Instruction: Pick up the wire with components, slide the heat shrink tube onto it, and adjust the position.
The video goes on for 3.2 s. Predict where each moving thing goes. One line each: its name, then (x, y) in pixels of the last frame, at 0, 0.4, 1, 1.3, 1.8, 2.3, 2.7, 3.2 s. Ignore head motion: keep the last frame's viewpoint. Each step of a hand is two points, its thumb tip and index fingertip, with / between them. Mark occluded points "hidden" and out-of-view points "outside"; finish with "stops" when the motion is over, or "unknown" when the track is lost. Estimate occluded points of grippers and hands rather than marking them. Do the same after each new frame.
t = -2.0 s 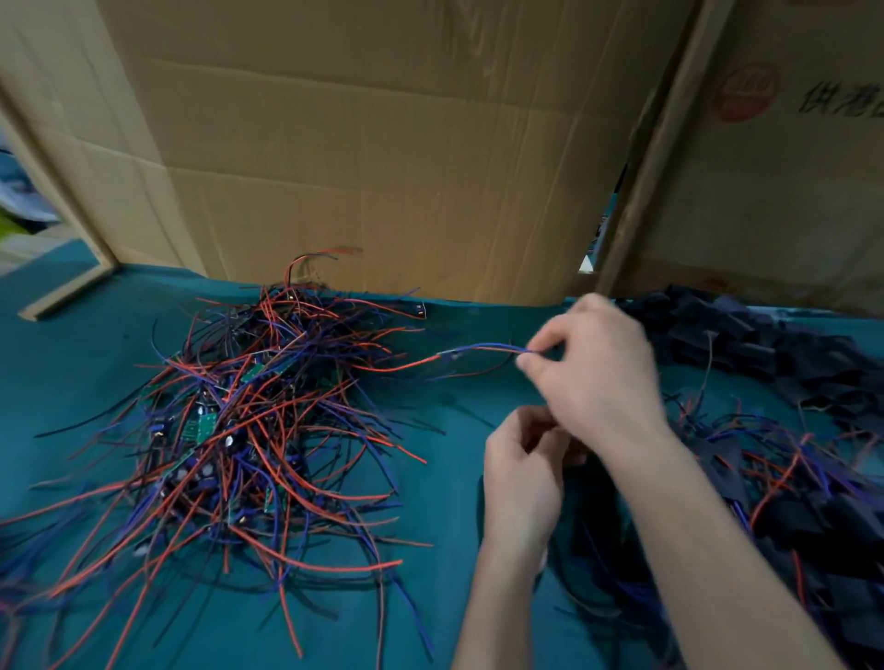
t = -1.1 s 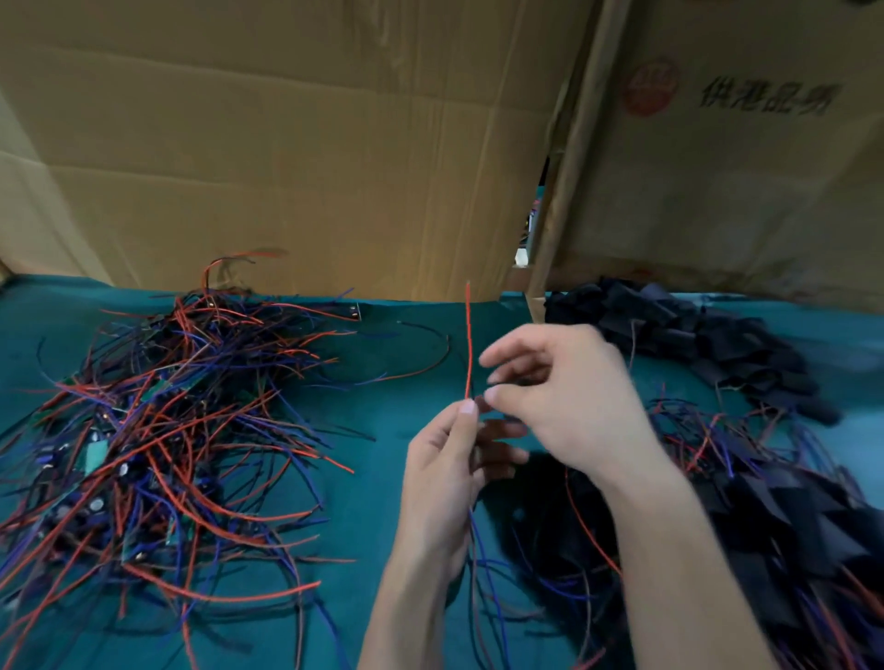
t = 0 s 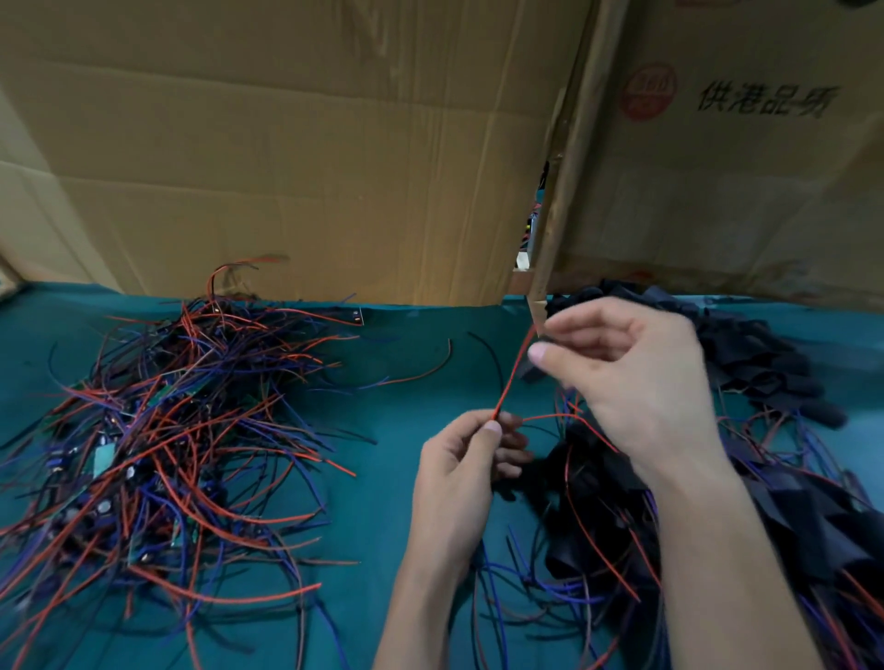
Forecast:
small circuit board with colored wires: (492, 431) (506, 427) (498, 422) (505, 425) (520, 437) (518, 435) (495, 435) (503, 422)
black heat shrink tube: (539, 351) (535, 339) (560, 324) (534, 329) (539, 338) (569, 344) (531, 396) (541, 381)
left hand: (491, 426)/(519, 427) (510, 424)/(524, 411) (497, 418)/(517, 418) (504, 422)/(519, 422) (520, 434)/(534, 434) (524, 431)/(539, 422) (509, 426)/(510, 419) (494, 434)/(486, 411)
right hand: (529, 347)/(546, 329) (542, 319)/(554, 304) (571, 296)/(586, 295) (545, 304)/(557, 305) (545, 312)/(560, 309) (571, 321)/(590, 315) (523, 379)/(545, 349) (542, 368)/(551, 353)

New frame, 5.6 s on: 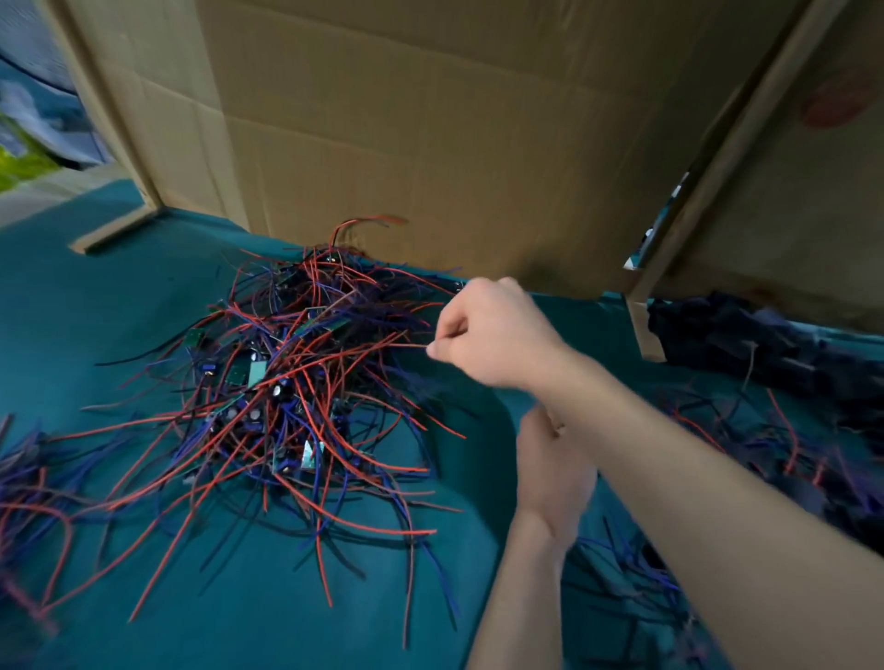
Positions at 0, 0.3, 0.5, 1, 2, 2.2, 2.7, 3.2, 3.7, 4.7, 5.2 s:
small circuit board with colored wires: (345, 348) (458, 342) (534, 366) (618, 414) (609, 443) (611, 447) (614, 450) (626, 454) (644, 410) (797, 395) hidden
black heat shrink tube: hidden hidden hidden hidden (883, 345) outside (732, 317) (638, 404) (672, 393) (800, 388) hidden
right hand: (425, 349)/(447, 359) (546, 309)/(562, 318) (632, 363)/(657, 378) (607, 559)/(630, 563) (837, 348)/(864, 330) outside (739, 300)/(750, 304) (641, 386)/(660, 360) (669, 373)/(685, 367) (782, 370)/(779, 387) (487, 387)/(472, 374)

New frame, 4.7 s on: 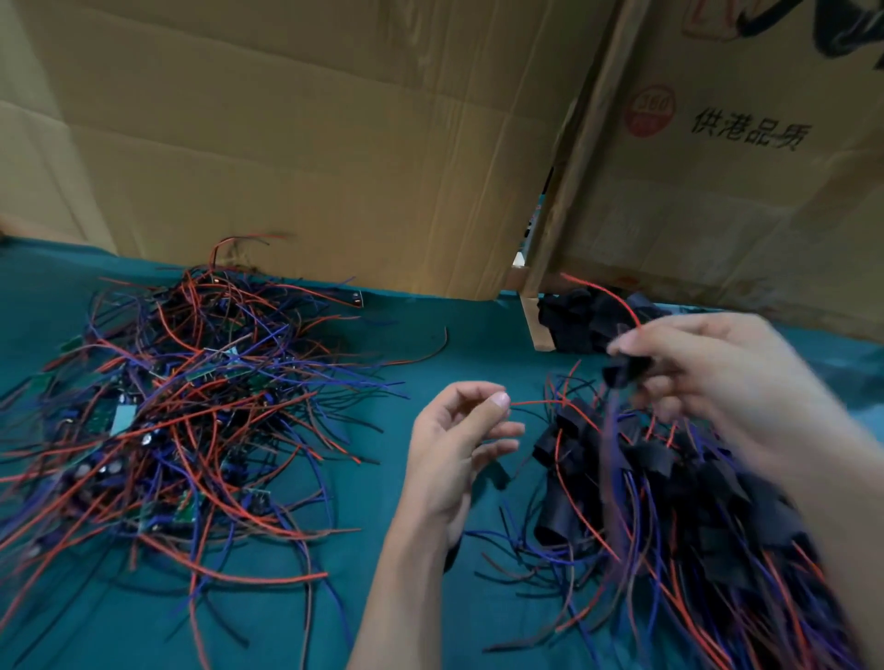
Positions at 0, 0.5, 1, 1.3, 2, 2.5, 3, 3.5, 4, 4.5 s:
small circuit board with colored wires: hidden hidden (314, 366) (451, 321) (478, 418) (488, 435) (488, 434) (488, 435) (492, 436) (499, 408)
black heat shrink tube: hidden hidden hidden hidden hidden (710, 392) (635, 336) (553, 359) (532, 309) (531, 384)
left hand: (509, 399)/(504, 396) (487, 411)/(481, 386) (468, 420)/(476, 397) (464, 401)/(463, 386) (480, 395)/(502, 398) (499, 410)/(519, 417) (501, 408)/(519, 414) (498, 409)/(510, 415) (510, 411)/(521, 419) (495, 431)/(505, 397)
right hand: (613, 351)/(610, 366) (373, 397)/(359, 386) (373, 342)/(384, 338) (490, 292)/(502, 292) (585, 332)/(594, 341) (701, 398)/(708, 390) (604, 351)/(634, 352) (527, 381)/(551, 349) (516, 313)/(547, 296) (515, 388)/(532, 367)

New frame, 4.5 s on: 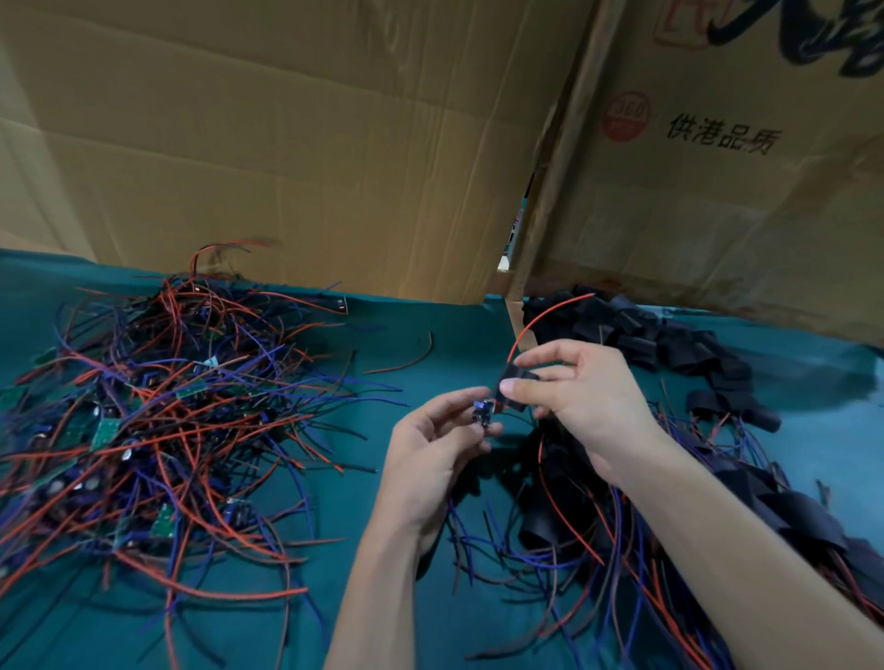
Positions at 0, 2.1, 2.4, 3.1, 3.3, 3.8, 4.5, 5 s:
small circuit board with colored wires: hidden hidden (346, 361) (455, 435) (456, 438) (462, 440) stops
black heat shrink tube: hidden hidden hidden hidden hidden (706, 348) (631, 330) (561, 313)
right hand: (499, 391)/(516, 370) (328, 406)/(317, 407) (378, 345)/(383, 341) (520, 377)/(539, 396) (672, 371)/(666, 351) (710, 370)/(690, 349) (462, 416)/(468, 399) (568, 303)/(579, 302)

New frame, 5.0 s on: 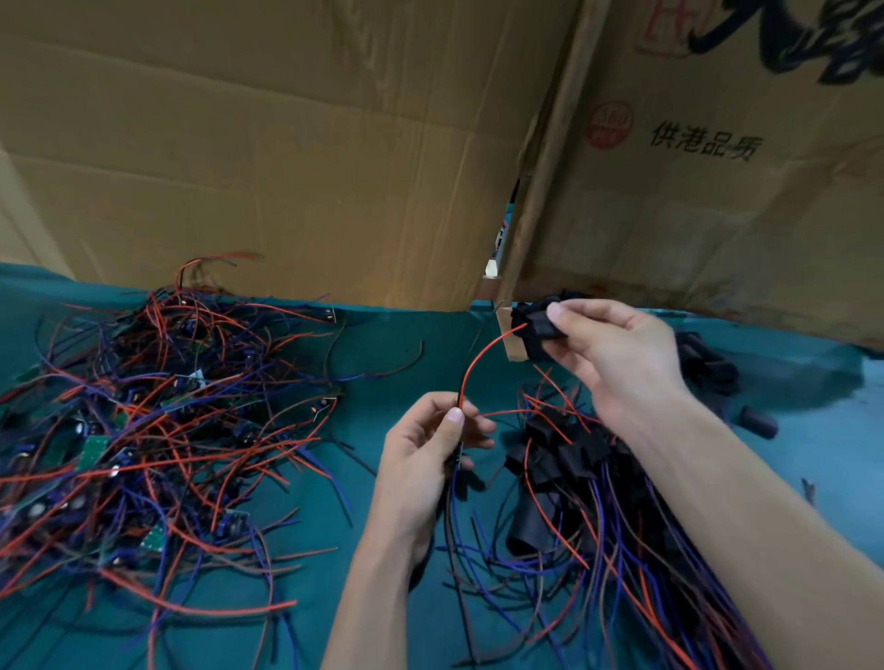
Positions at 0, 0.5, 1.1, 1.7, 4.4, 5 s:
small circuit board with colored wires: (454, 449) (461, 452) (452, 445) (482, 423) hidden hidden
black heat shrink tube: (544, 321) (527, 314) (461, 420) (494, 399) hidden hidden
small circuit board with colored wires: hidden hidden hidden hidden (393, 375) (438, 416)
left hand: (461, 409)/(478, 412) (470, 420)/(488, 428) (449, 451)/(454, 407) (494, 440)/(478, 419) (496, 444)/(498, 430) (435, 400)/(465, 404)
right hand: (551, 311)/(561, 310) (532, 295)/(542, 293) (449, 397)/(472, 362) (490, 376)/(504, 363) (383, 381)/(388, 363) (442, 422)/(443, 412)

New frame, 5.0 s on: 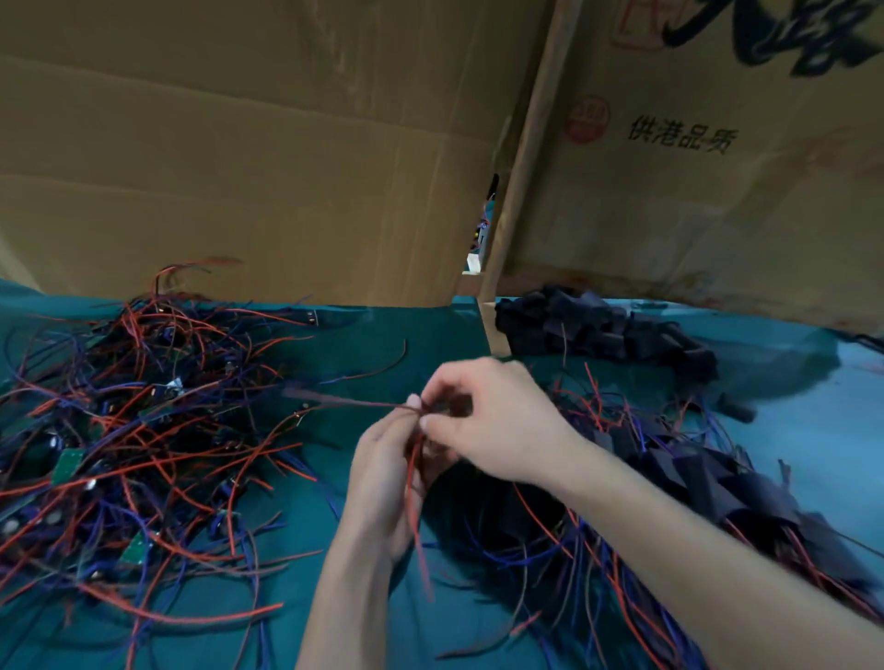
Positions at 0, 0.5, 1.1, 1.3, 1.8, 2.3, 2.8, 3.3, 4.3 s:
small circuit board with colored wires: (420, 414) (455, 425) (453, 439) (455, 450) (444, 456) (444, 451) (452, 449) (451, 450) (450, 441)
black heat shrink tube: (736, 409) (730, 397) (597, 343) (492, 397) (460, 424) (511, 304) (488, 298) (495, 315) (454, 416)
left hand: (417, 399)/(447, 402) (451, 424)/(465, 414) (450, 406)/(473, 402) (463, 417)/(471, 402) (450, 414)/(472, 396) (454, 408)/(475, 400) (464, 417)/(484, 420) (464, 418)/(484, 421) (458, 444)/(460, 418)
right hand: (424, 421)/(425, 410) (727, 405)/(715, 388) (592, 343)/(590, 324) (488, 407)/(495, 403) (450, 438)/(463, 417) (520, 290)/(526, 286) (499, 282)/(504, 283) (502, 298)/(508, 296) (453, 406)/(452, 394)

